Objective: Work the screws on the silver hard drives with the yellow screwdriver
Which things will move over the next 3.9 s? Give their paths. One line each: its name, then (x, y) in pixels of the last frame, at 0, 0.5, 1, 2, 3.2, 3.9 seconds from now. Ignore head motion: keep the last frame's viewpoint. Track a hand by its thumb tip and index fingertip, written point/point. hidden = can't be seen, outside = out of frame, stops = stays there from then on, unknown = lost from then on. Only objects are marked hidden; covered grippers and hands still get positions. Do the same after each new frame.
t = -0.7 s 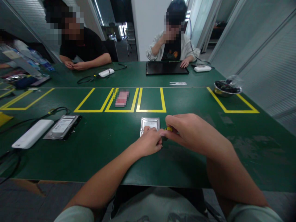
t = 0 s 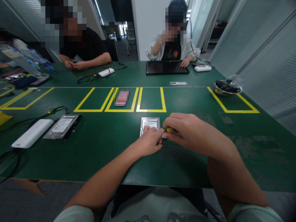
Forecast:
yellow and black screwdriver: (168, 131) (165, 136) stops
left hand: (161, 144)/(161, 141) (161, 144)/(160, 142) (161, 144)/(163, 140) (161, 144)/(161, 142) (139, 125)/(140, 126) (138, 123)/(138, 125)
right hand: (167, 133)/(170, 134) (169, 135)/(165, 138) (168, 136)/(164, 140) (168, 137)/(163, 139) (168, 136)/(164, 137) (168, 136)/(164, 136)

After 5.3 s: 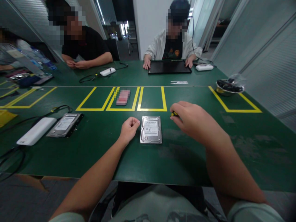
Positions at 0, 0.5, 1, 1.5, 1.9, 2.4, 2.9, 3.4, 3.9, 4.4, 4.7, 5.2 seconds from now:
silver hard drive: (151, 129) (151, 129) (151, 129) (151, 129) (151, 129) (151, 129) (150, 130) (151, 131) (150, 134) (147, 135) (143, 136) (143, 129)
left hand: (139, 121)/(138, 123) (138, 121)/(137, 123) (138, 121)/(137, 123) (138, 121)/(137, 123) (137, 122)/(138, 122) (140, 127)/(143, 113) (140, 129)/(143, 114) (140, 130)/(141, 114) (139, 132)/(142, 116) (137, 127)/(139, 123) (143, 130)/(137, 115) (151, 141)/(142, 115)
right hand: (174, 117)/(173, 115) (173, 112)/(171, 109) (172, 121)/(170, 117) (169, 120)/(169, 115) (167, 118)/(169, 113) (164, 117)/(168, 112) (153, 137)/(157, 122) (154, 139)/(158, 125) (154, 141)/(157, 129) (154, 143)/(157, 131) (152, 145)/(156, 132) (156, 141)/(161, 129)

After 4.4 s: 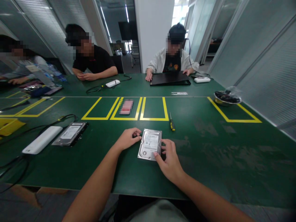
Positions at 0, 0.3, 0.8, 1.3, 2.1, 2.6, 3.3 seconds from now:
silver hard drive: (150, 145) (147, 145) (146, 139) (147, 139) (77, 155) (66, 154) (52, 153)
left hand: (141, 137)/(142, 132) (147, 139)/(140, 125) (154, 151)/(146, 125) (153, 148)/(144, 126) (86, 157)/(67, 144) unknown
right hand: (157, 152)/(160, 141) (155, 155)/(159, 141) (159, 151)/(164, 139) (164, 149)/(168, 137) (162, 151)/(161, 145) (161, 154)/(158, 148) (160, 154)/(158, 148)

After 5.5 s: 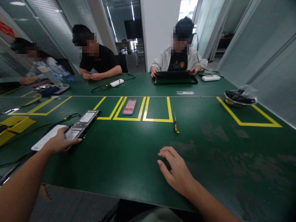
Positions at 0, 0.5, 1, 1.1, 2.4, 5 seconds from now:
left hand: (81, 137)/(66, 128) (82, 136)/(68, 128) (87, 126)/(84, 124) (87, 126)/(84, 125) (88, 128)/(87, 127) unknown

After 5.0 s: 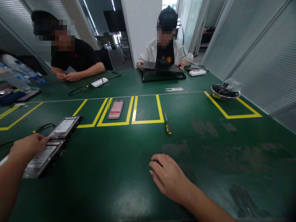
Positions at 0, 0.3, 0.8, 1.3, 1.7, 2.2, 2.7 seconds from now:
silver hard drive: hidden hidden hidden (46, 155) (48, 149) (47, 153) (46, 153)
right hand: (154, 172)/(149, 167) (153, 171)/(149, 168) (153, 171)/(149, 167) (153, 173)/(149, 170) (153, 175)/(149, 172) stops

